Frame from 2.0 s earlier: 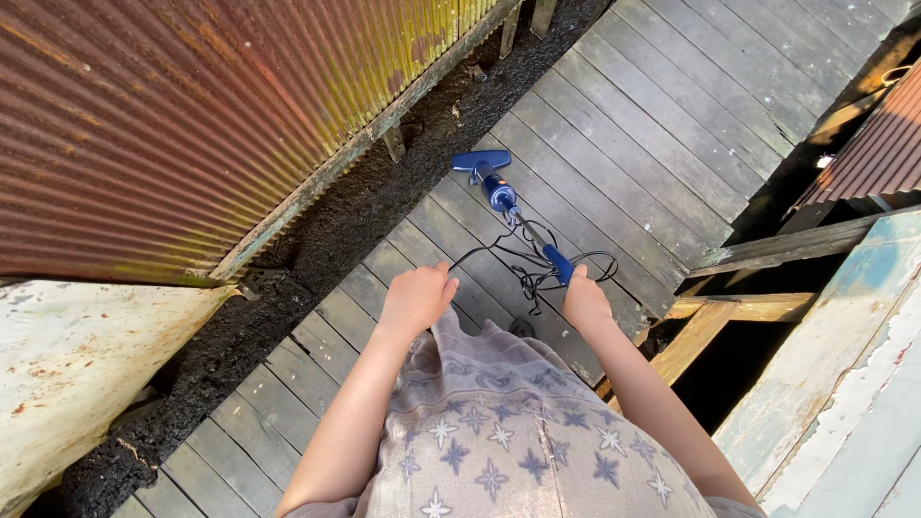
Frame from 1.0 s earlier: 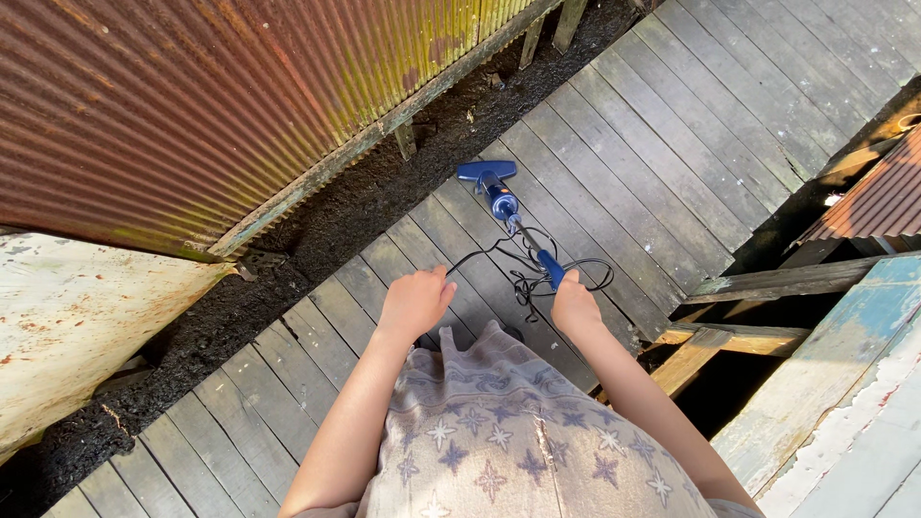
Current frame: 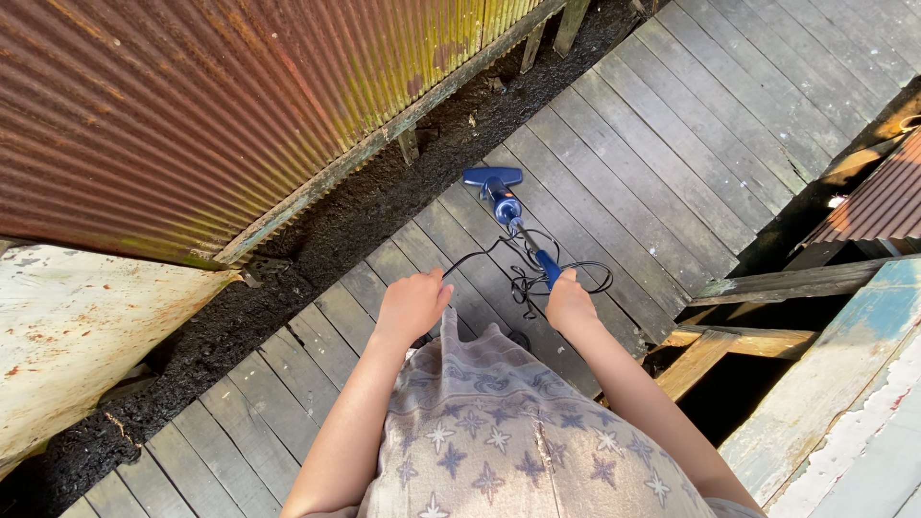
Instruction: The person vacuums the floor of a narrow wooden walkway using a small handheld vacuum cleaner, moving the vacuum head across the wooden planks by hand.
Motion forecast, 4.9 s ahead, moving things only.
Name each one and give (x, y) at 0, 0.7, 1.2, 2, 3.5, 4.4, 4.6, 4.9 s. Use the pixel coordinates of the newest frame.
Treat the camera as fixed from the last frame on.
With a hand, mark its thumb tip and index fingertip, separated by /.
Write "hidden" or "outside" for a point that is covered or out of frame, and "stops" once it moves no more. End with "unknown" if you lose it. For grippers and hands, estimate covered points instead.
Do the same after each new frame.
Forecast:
blue stick vacuum cleaner: (508, 210) (501, 198) (508, 209) (509, 209) (508, 198) (484, 221) (488, 222) (486, 242)
black power cord: (518, 273) (497, 272) (515, 269) (517, 272) (518, 281) (465, 297) (472, 306) (469, 330)
left hand: (450, 288)/(434, 284) (441, 286)/(425, 285) (441, 284)/(425, 282) (448, 287)/(432, 283) (445, 300)/(429, 296) (408, 297)/(397, 290) (409, 304)/(396, 296) (411, 326)/(399, 317)
right hand: (559, 302)/(570, 285) (516, 302)/(534, 291) (553, 297)/(569, 283) (554, 303)/(566, 290) (556, 312)/(572, 301) (490, 341)/(504, 336) (502, 346)/(517, 342) (502, 366)/(513, 361)

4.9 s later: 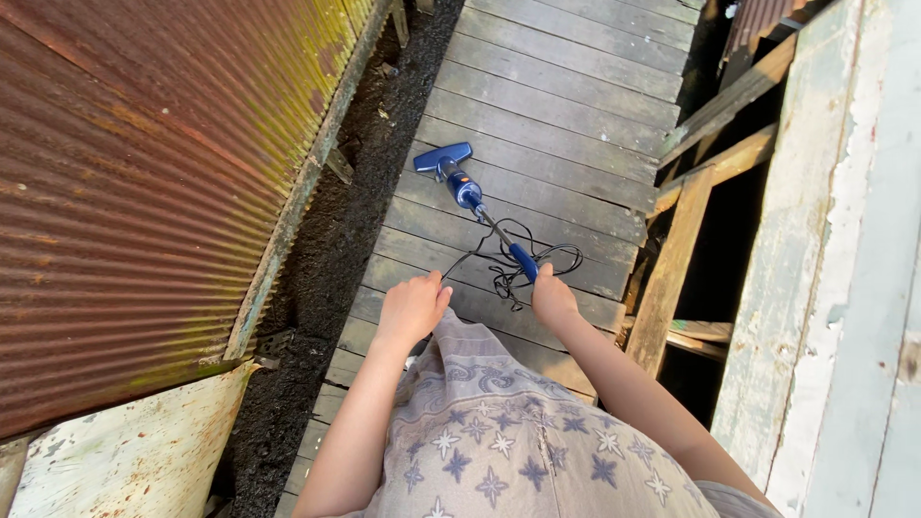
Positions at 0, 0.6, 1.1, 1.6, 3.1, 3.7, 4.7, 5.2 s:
blue stick vacuum cleaner: (466, 193) (491, 278) (489, 325) (450, 358) (403, 381) (433, 354) (526, 421) (573, 452)
black power cord: (501, 265) (526, 374) (508, 446) (415, 463) (315, 487) (370, 476) outside outside
left hand: (449, 290)/(433, 290) (483, 383)/(466, 378) (466, 451)/(448, 446) (390, 471)/(373, 466) (281, 498)/(267, 490) (275, 505)/(261, 497) outside outside
right hand: (540, 291)/(548, 281) (559, 382)/(564, 370) (527, 444)/(544, 431) (422, 466)/(445, 455) (337, 482)/(358, 475) (423, 453)/(432, 461) outside outside

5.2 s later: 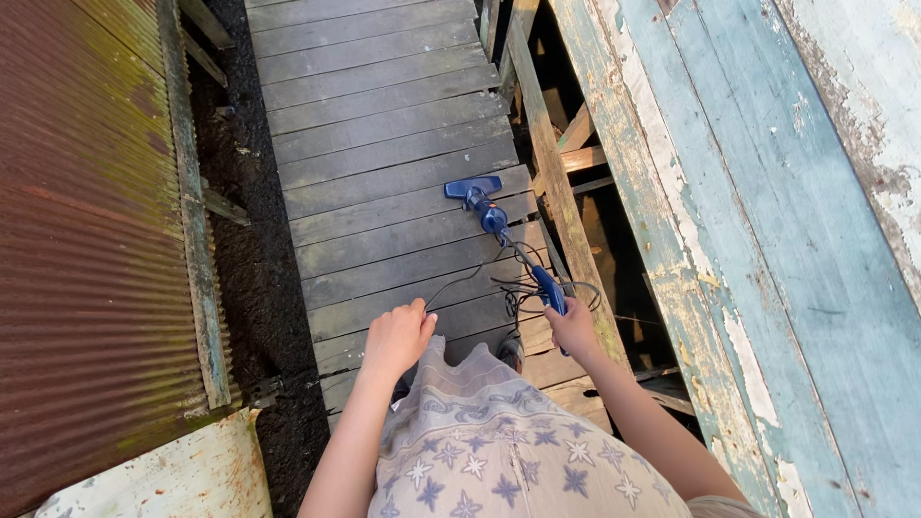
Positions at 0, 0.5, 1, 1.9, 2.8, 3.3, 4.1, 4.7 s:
blue stick vacuum cleaner: (494, 219) (504, 201) (504, 180) (466, 122) (448, 80) (450, 41) (451, 70) (445, 78)
black power cord: (511, 283) (531, 266) (537, 245) (478, 171) (441, 112) (451, 57) (451, 89) (431, 99)
left hand: (434, 315)/(419, 318) (475, 304)/(459, 308) (482, 295)/(465, 299) (425, 205)/(409, 207) (382, 162)/(369, 165) (385, 107)/(371, 114) (383, 132)/(369, 138) (355, 141)/(340, 147)
right hand: (544, 309)/(551, 313) (548, 286)/(557, 292) (551, 278)/(566, 270) (513, 219)/(528, 216) (486, 167)/(501, 166) (489, 115)/(505, 110) (493, 143)/(511, 141) (474, 140)/(492, 141)

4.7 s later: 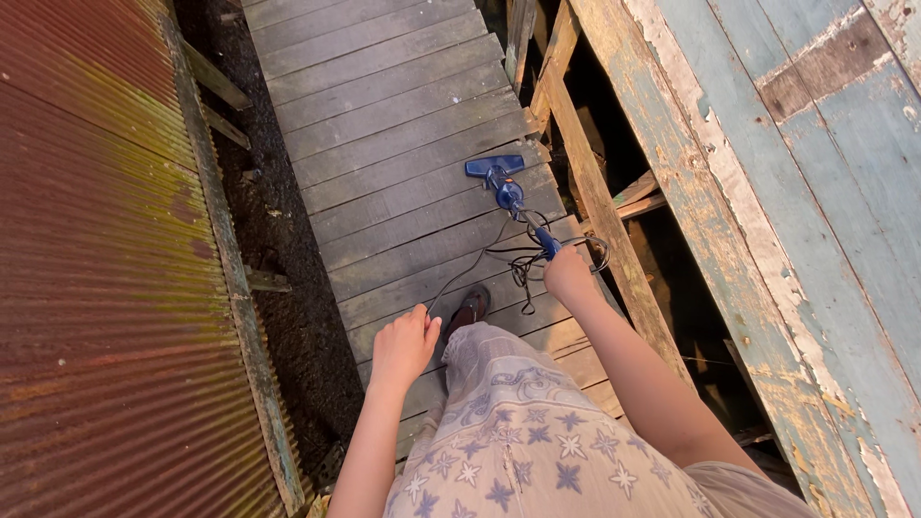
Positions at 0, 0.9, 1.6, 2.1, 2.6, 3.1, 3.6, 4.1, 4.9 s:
blue stick vacuum cleaner: (509, 194) (496, 121) (483, 83) (480, 137) (445, 191) (367, 189) (393, 124) (393, 103) (408, 161)
black power cord: (515, 259) (499, 157) (467, 127) (434, 181) (373, 198) (320, 154) (360, 60) (364, 23) (366, 51)
left hand: (438, 320)/(422, 326) (440, 162)/(425, 161) (452, 93)/(447, 84) (469, 146)/(472, 134) (400, 169)/(412, 159) (370, 104)/(383, 97) (419, 19)/(434, 17) outside (393, 4)/(406, 0)
right hand: (550, 262)/(568, 259) (524, 208)/(543, 210) (464, 169)/(465, 179) (400, 198)/(400, 209) (319, 197)/(313, 204) (281, 165)/(271, 166) (323, 90)/(315, 86) (328, 50)/(322, 46) (356, 97)/(351, 108)

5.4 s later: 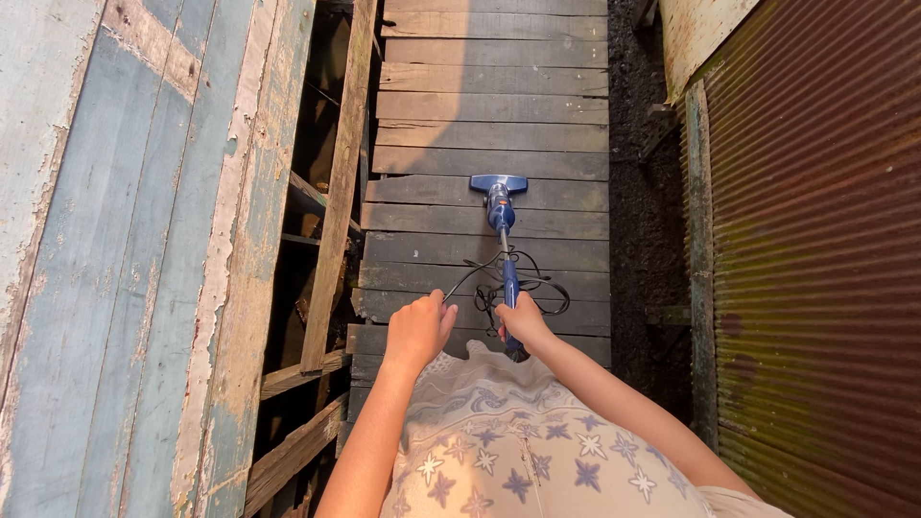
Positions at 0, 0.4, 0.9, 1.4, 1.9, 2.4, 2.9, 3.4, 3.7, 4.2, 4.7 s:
blue stick vacuum cleaner: (501, 214) (498, 195) (490, 210) (490, 209) (506, 208) (502, 226) (516, 212) (536, 209) (538, 239) (520, 304) (522, 294)
black power cord: (488, 281) (489, 263) (476, 273) (471, 278) (510, 269) (478, 287) (500, 283) (559, 284) (552, 313) (498, 381) (500, 393)
left hand: (454, 308)/(438, 311) (437, 309)/(422, 311) (422, 302)/(407, 303) (421, 303)/(405, 305) (434, 309)/(420, 308) (445, 306)/(429, 309) (469, 320)/(454, 326) (494, 342)/(478, 345) (491, 360)/(475, 364) (471, 439)/(454, 445) (470, 460)/(453, 466)
right hand: (498, 309)/(507, 306) (513, 295)/(521, 291) (499, 303)/(511, 301) (503, 310)/(512, 309) (562, 292)/(574, 290) (493, 311)/(494, 314) (503, 306)/(504, 309) (586, 296)/(597, 293) (580, 328)/(589, 323) (512, 385)/(512, 391) (508, 383)/(510, 383)

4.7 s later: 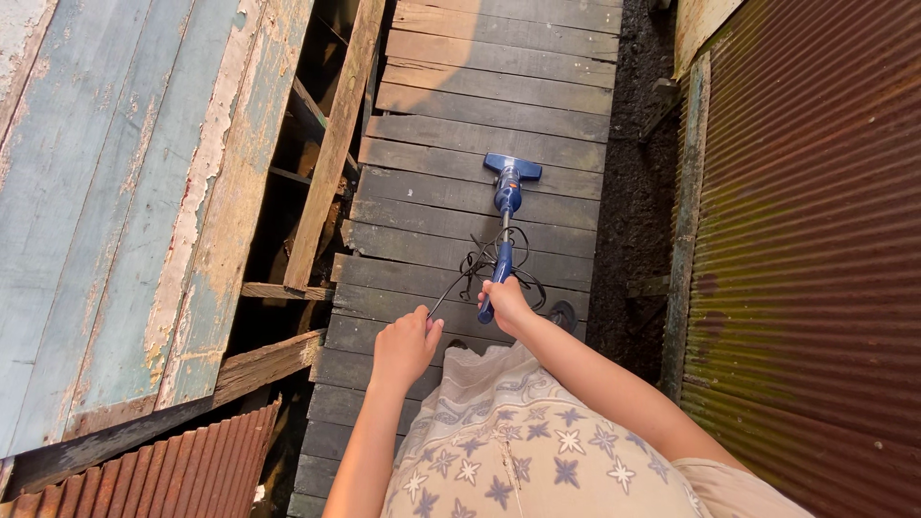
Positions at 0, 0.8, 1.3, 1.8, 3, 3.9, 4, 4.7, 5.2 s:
blue stick vacuum cleaner: (508, 197) (556, 183) (565, 207) (554, 186) (575, 199) (570, 171) (574, 164) (593, 164) (592, 189)
black power cord: (476, 263) (582, 239) (546, 258) (528, 246) (585, 256) (558, 238) (569, 231) (611, 217) (595, 245)
left hand: (440, 322)/(423, 328) (529, 279)/(511, 283) (528, 274)/(511, 279) (507, 278)/(490, 285) (528, 270)/(510, 273) (512, 270)/(496, 283) (514, 270)/(498, 283) (536, 266)/(518, 277) (532, 266)/(513, 276)
right hand: (485, 283)/(487, 284) (596, 257)/(601, 260) (553, 274)/(551, 282) (520, 267)/(521, 272) (603, 286)/(611, 281) (558, 270)/(563, 270) (575, 266)/(579, 264) (656, 251)/(659, 247) (615, 273)/(618, 274)

